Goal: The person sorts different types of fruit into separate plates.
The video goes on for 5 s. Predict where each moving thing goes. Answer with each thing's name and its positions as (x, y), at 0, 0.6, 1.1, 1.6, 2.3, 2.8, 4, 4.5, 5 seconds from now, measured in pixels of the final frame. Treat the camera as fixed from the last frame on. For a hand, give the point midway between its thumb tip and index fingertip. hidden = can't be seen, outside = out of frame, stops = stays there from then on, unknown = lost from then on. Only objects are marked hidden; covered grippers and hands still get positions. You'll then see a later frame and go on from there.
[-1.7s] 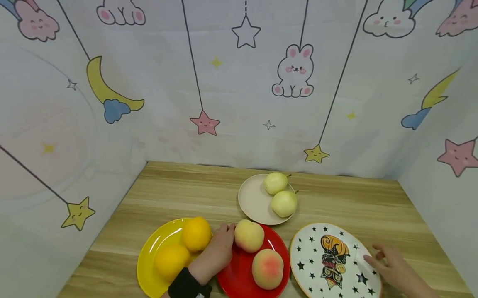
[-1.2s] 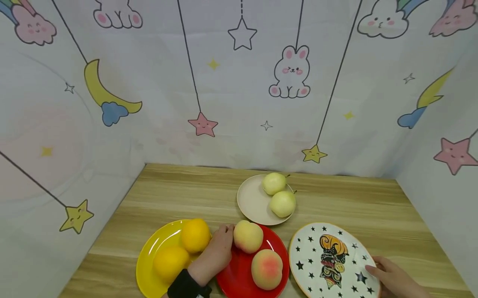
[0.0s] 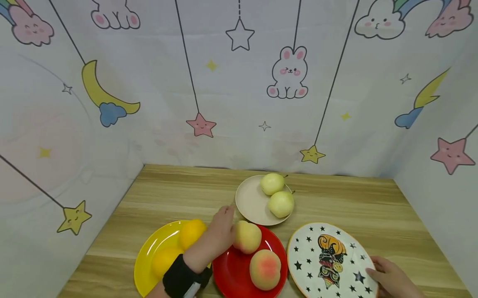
pale yellow-green pear: (272, 184) (272, 184) (272, 184) (272, 184) (274, 183) (275, 183) (274, 188) (276, 185) (283, 183)
left hand: (232, 214) (264, 186) (274, 171) (280, 172) (283, 178) (276, 181) (273, 189) (275, 186) (284, 185)

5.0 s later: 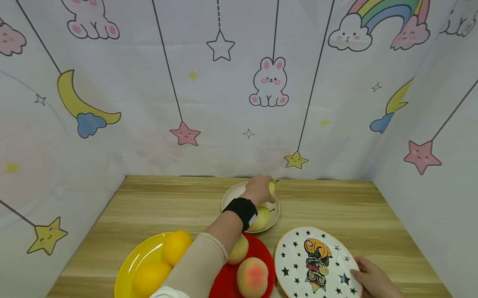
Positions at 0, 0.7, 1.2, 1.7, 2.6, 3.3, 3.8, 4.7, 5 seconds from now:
pale yellow-green pear: (267, 189) (284, 194) (299, 203) (310, 219) (323, 250) (325, 263) (325, 264) (321, 265) (319, 264)
left hand: (269, 190) (287, 196) (301, 206) (312, 223) (327, 255) (325, 270) (324, 269) (332, 270) (337, 265)

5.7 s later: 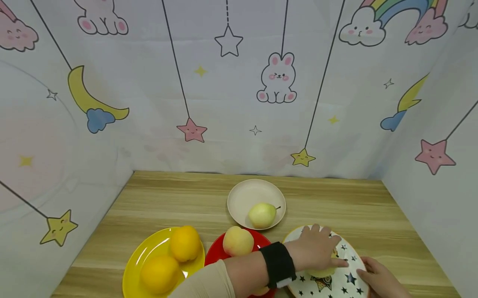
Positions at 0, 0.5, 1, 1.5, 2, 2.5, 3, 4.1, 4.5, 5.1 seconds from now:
left hand: (339, 251) (335, 226) (318, 208) (299, 199) unknown

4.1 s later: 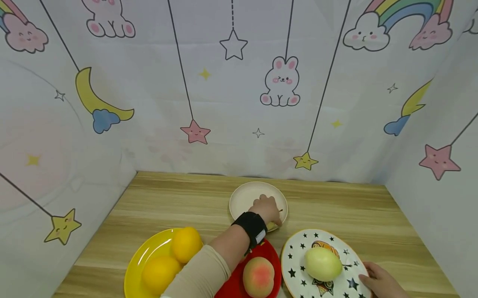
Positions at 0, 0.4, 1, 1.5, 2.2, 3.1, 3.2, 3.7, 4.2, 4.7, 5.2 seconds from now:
pale yellow-green pear: (267, 219) (268, 219) (267, 220) (268, 220) (268, 219) (282, 212) (285, 212) (299, 219) (313, 229) (317, 236) (318, 242)
left hand: (272, 214) (273, 221) (272, 221) (271, 220) (272, 219) (288, 212) (290, 213) (304, 220) (318, 231) (322, 239) (320, 245)

